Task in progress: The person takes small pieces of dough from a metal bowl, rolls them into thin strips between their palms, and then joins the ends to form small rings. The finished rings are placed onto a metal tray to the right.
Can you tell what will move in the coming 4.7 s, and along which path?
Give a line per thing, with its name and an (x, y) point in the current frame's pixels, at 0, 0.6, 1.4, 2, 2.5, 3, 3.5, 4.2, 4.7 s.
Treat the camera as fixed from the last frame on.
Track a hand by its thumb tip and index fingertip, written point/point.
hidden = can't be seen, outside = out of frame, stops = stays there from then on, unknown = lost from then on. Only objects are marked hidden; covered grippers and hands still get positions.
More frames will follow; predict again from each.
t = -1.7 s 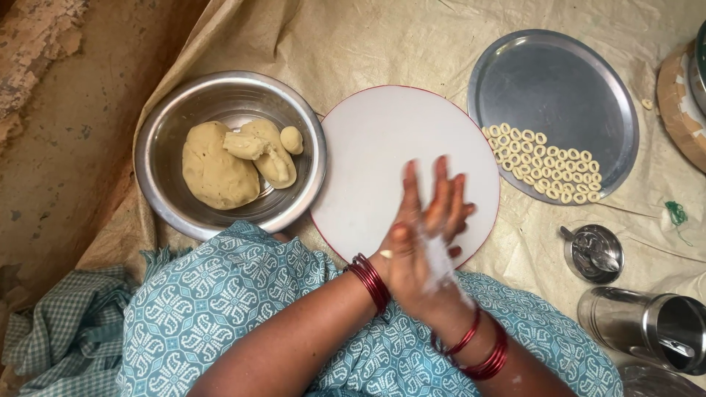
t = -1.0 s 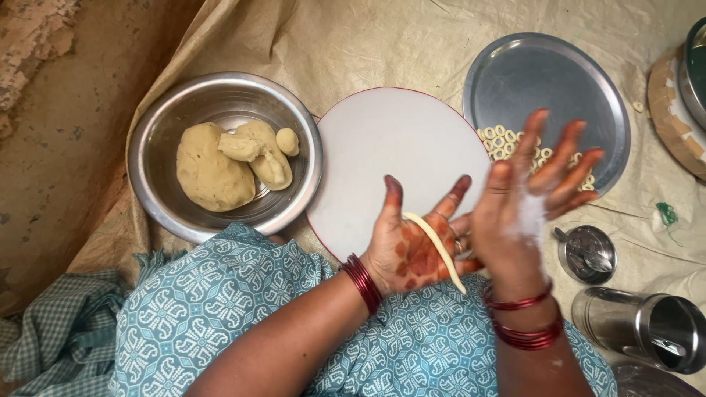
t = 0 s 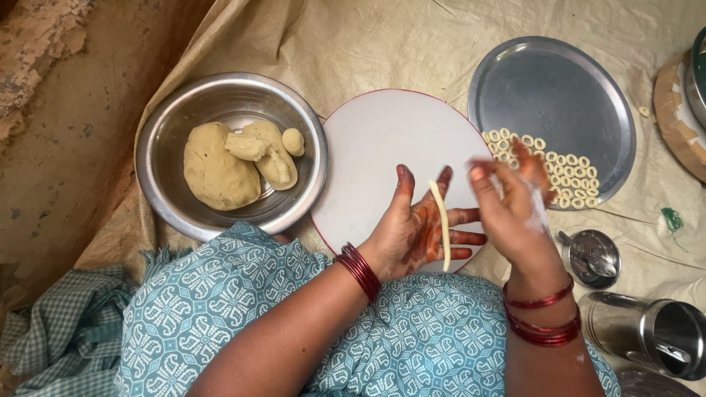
small dough strip shaped into a ring: (445, 224) (460, 171) (450, 170) (451, 188) (457, 186) (461, 186) (462, 186) (454, 177) (450, 175)
left hand: (398, 169)/(447, 171) (447, 191)/(450, 179) (438, 185)/(441, 164) (433, 195)/(444, 182) (442, 197)/(442, 179) (440, 194)/(443, 184) (440, 197)/(446, 186) (441, 183)/(440, 176) (430, 172)/(433, 162)
right hand: (472, 170)/(473, 167) (476, 173)/(463, 164) (491, 165)/(489, 158) (473, 181)/(463, 169) (455, 196)/(456, 174) (456, 195)/(459, 174) (458, 195)/(456, 175) (472, 176)/(467, 163) (471, 174)/(471, 160)

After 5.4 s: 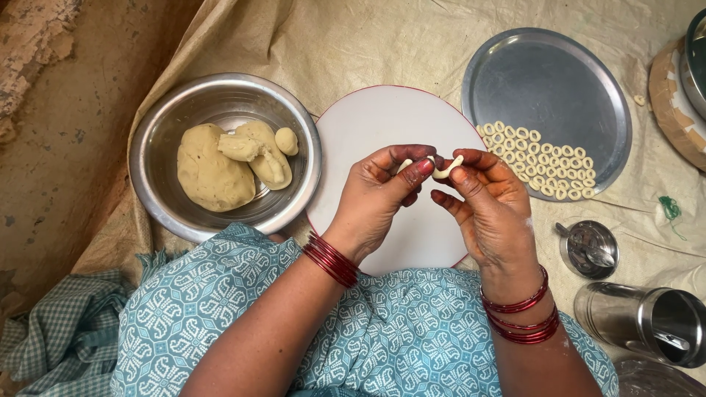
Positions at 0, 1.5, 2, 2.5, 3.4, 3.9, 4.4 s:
small dough strip shaped into a ring: (443, 173) (448, 192) (403, 220) (415, 233) (420, 229) (423, 227) (430, 215)
small dough strip shaped into a ring: (405, 165) (388, 215) hidden hidden hidden hidden hidden
left hand: (427, 166)/(432, 155) (380, 149)/(396, 158) (359, 151)/(446, 140) (385, 180)/(428, 172) (380, 176)/(439, 159) (369, 163)/(446, 160) (369, 167)/(440, 160)
right hand: (459, 172)/(459, 157) (447, 175)/(449, 155) (486, 179)/(484, 143) (428, 190)/(458, 132) (420, 193)/(446, 140) (516, 164)/(524, 124) (432, 190)/(449, 139)

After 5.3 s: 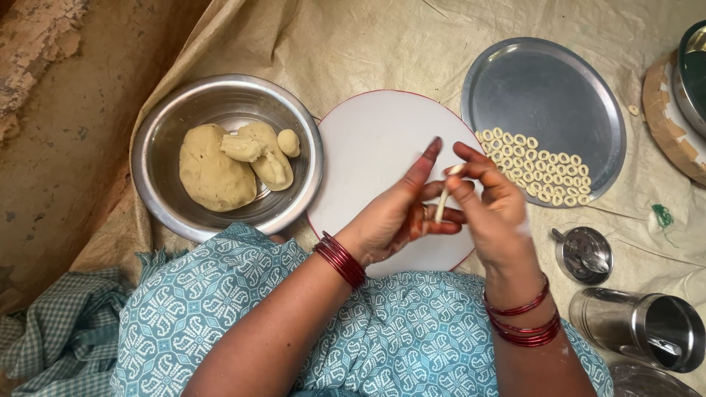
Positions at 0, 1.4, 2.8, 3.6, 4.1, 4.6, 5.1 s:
small dough strip shaped into a ring: (443, 197) (453, 181) (442, 184) hidden hidden hidden (415, 208)
small dough strip shaped into a ring: (388, 218) (388, 218) (388, 218) (388, 218) (384, 216) (425, 187) (431, 169)
left hand: (418, 160)/(438, 144) (441, 185)/(448, 156) (434, 184)/(436, 175) (384, 135)/(409, 144) (381, 133)/(402, 140) (419, 178)/(425, 167) (414, 166)/(414, 152)
right hand: (452, 179)/(448, 172) (468, 185)/(465, 167) (452, 189)/(482, 143) (428, 197)/(428, 170) (394, 219)/(391, 211) (438, 184)/(426, 178) (443, 181)/(439, 163)

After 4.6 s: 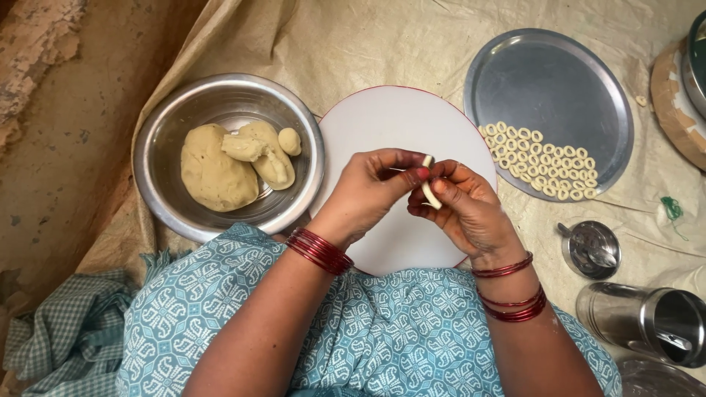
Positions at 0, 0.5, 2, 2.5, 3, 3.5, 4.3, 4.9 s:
small dough strip shaped into a ring: (427, 185) (432, 166) (403, 204) (439, 244) (428, 231) (428, 229) (427, 227) (435, 206)
left hand: (421, 175)/(427, 163) (416, 162)/(416, 148) (358, 149)/(443, 145) (396, 173)/(484, 163) (392, 176)/(450, 167) (392, 171)/(445, 153) (395, 169)/(464, 180) (396, 151)/(439, 147)
right hand: (441, 181)/(429, 175) (446, 178)/(442, 159) (409, 211)/(414, 188) (479, 195)/(493, 140) (448, 199)/(478, 145) (428, 203)/(447, 152) (456, 177)/(482, 127) (437, 194)/(444, 183)

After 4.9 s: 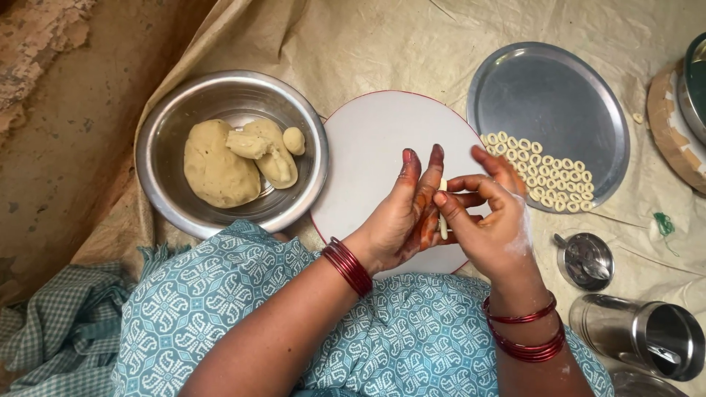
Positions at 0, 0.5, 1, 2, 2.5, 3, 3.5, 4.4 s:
small dough strip shaped into a ring: (442, 210) (462, 166) (458, 174) (456, 184) (462, 181) (451, 180) (450, 176) (403, 178)
left hand: (401, 154)/(442, 153) (426, 164)/(427, 140) (433, 170)/(440, 152) (442, 190)/(451, 171) (447, 186)/(447, 186) (441, 179)/(447, 174) (432, 174)/(441, 174) (382, 147)/(406, 154)
right hand: (439, 199)/(446, 189) (491, 175)/(479, 169) (479, 181)/(471, 166) (472, 187)/(477, 161) (474, 181)/(496, 146) (469, 182)/(490, 145) (465, 182)/(486, 147) (439, 203)/(444, 192)

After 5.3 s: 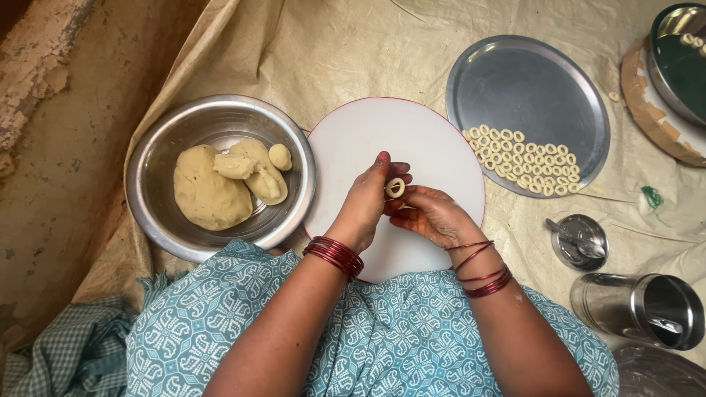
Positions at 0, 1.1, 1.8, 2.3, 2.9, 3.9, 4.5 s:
small dough strip shaped into a ring: (406, 205) hidden (535, 134) stops
small dough strip shaped into a ring: (395, 187) hidden hidden (545, 141) stops
left hand: (381, 155)/(408, 170) (418, 216)/(409, 222) (423, 249)/(404, 232) (420, 249)/(399, 235) (415, 247)/(395, 232) (385, 249)/(389, 214) (378, 243)/(412, 212)
right hand: (405, 189)/(392, 190) (539, 156)/(541, 148) (539, 150)/(536, 140) (550, 155)/(553, 147) (560, 151)/(558, 143) (591, 231)/(595, 211) (525, 208)/(534, 192)

